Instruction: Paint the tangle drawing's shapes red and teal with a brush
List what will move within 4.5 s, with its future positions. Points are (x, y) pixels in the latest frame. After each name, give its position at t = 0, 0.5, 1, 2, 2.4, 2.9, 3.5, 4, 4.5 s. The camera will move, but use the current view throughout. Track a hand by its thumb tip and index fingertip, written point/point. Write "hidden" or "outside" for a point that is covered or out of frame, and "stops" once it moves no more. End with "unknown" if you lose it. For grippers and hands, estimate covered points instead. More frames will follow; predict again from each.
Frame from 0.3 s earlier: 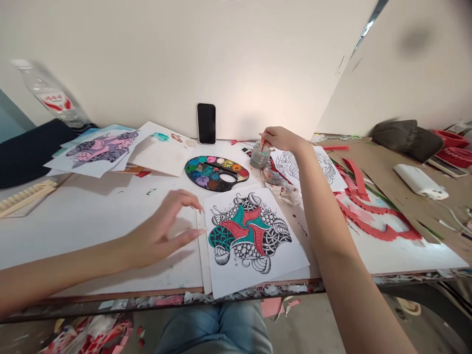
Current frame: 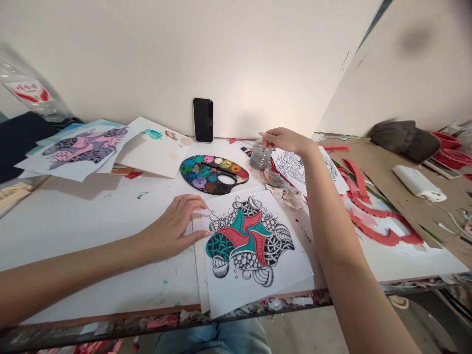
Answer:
red-handled paintbrush: (265, 144) (267, 145) (266, 142) (281, 160) (281, 168) (261, 164) (217, 153) (217, 149) (215, 157)
left hand: (209, 233)/(206, 212) (202, 228)/(211, 212) (202, 228)/(215, 210) stops
right hand: (260, 134)/(266, 149) (259, 136)/(270, 149) (259, 135)/(267, 149) (279, 144)/(286, 157) (270, 164)/(288, 170) (251, 156)/(261, 168) (210, 148)/(206, 157) (213, 134)/(211, 151) (209, 150)/(205, 159)

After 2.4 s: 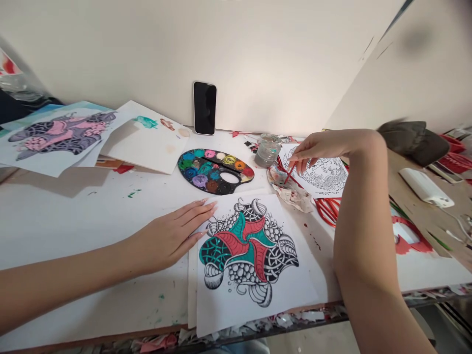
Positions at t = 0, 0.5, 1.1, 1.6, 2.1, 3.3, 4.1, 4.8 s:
red-handled paintbrush: (292, 167) (271, 163) (220, 148) (220, 143) (218, 152) (223, 146) (220, 151) (223, 126)
right hand: (280, 163)/(299, 170) (262, 153)/(270, 166) (212, 142)/(207, 151) (217, 125)/(212, 145) (211, 144)/(206, 154) (204, 146)/(220, 152) (201, 146)/(216, 156) (209, 105)/(223, 130)

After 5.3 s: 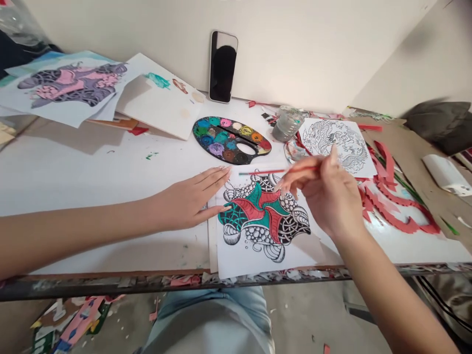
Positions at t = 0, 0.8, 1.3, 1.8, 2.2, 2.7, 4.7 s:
red-handled paintbrush: (282, 170) (274, 235) (269, 236) (274, 239) (275, 240) (273, 242) (279, 238)
right hand: (327, 144)/(291, 172) (247, 231)/(277, 246) (244, 226)/(261, 249) (253, 228)/(271, 250) (247, 226)/(264, 249) (255, 232)/(266, 256) (254, 225)/(269, 247)

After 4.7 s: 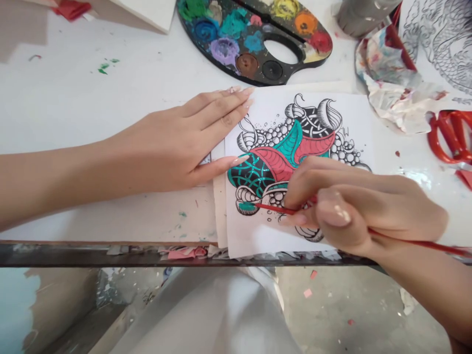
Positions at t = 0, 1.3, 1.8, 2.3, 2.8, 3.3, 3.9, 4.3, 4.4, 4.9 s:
red-handled paintbrush: (358, 230) (349, 223) (351, 225) (364, 228) (373, 230) (362, 236) (355, 227) (356, 227) (357, 227) (383, 228)
right hand: (302, 201)/(315, 230) (313, 185)/(310, 223) (297, 191)/(303, 224) (320, 187)/(324, 224) (224, 229)/(267, 212) (253, 231)/(290, 230) (289, 193)/(306, 227) unknown

